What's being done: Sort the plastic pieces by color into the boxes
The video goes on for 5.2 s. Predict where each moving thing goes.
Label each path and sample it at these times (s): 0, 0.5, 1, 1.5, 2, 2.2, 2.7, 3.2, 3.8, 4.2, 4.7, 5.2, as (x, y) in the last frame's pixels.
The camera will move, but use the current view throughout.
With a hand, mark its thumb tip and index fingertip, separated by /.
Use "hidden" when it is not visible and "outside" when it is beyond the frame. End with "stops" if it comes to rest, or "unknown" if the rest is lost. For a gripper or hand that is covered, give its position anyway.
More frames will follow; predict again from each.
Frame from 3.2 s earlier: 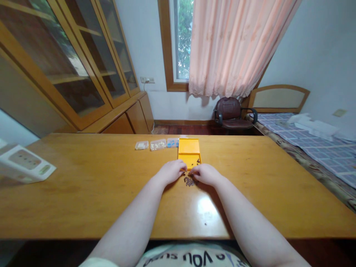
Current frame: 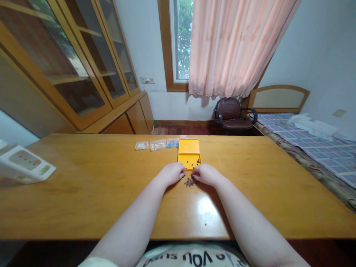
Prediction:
left hand: (183, 174)/(183, 176) (182, 175)/(182, 175) (182, 175)/(182, 176) (182, 166)/(184, 165) (184, 169)/(184, 170) (186, 171)/(186, 172) (187, 178)/(188, 178) (186, 176)/(186, 177) (184, 176)/(184, 177) (182, 168)/(182, 169) (171, 180)/(170, 176) (171, 174)/(169, 177)
right hand: (195, 177)/(193, 178) (196, 167)/(195, 167) (193, 172)/(194, 175) (190, 181)/(186, 180) (189, 176)/(189, 177) (195, 165)/(194, 163) (203, 182)/(199, 181) (199, 177)/(199, 179) (194, 173)/(193, 173) (192, 177)/(191, 179) (197, 165)/(197, 166) (195, 173)/(197, 175)

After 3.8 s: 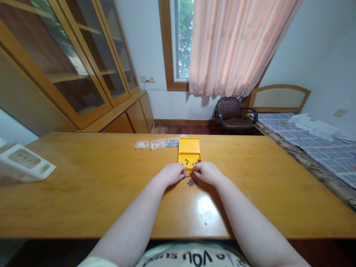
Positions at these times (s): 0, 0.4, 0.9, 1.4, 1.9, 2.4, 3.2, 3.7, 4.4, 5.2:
left hand: (184, 176)/(184, 177) (182, 167)/(182, 169) (171, 179)/(170, 175) (171, 173)/(169, 176) (185, 172)/(185, 170) (188, 178)/(188, 177) (184, 177)/(184, 177) (181, 177)/(184, 176) (182, 176)/(184, 178) (185, 177)/(185, 176)
right hand: (194, 172)/(193, 173) (191, 176)/(191, 178) (197, 164)/(196, 165) (195, 173)/(196, 174) (200, 184)/(201, 183) (196, 177)/(197, 177) (196, 177)/(195, 177) (196, 168)/(195, 166) (196, 185)/(193, 185) (196, 174)/(196, 175)

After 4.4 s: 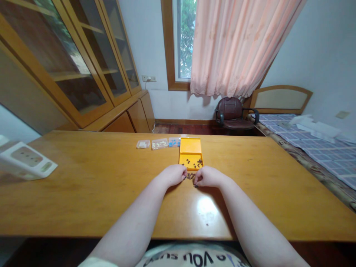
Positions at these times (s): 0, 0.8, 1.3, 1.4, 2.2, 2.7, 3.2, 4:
small dark brown plastic piece: hidden hidden hidden hidden hidden hidden (211, 175) (203, 172)
left hand: (184, 176)/(185, 178) (186, 177)/(186, 176) (185, 176)/(186, 178) (185, 176)/(185, 177) (186, 174)/(188, 174) (187, 174)/(187, 175) (187, 175)/(188, 175) (184, 168)/(186, 167)
right hand: (198, 185)/(194, 185) (198, 174)/(197, 176) (197, 179)/(194, 180) (197, 180)/(194, 180) (197, 169)/(197, 170) (200, 165)/(200, 166) (213, 176)/(218, 178) (205, 173)/(204, 175)

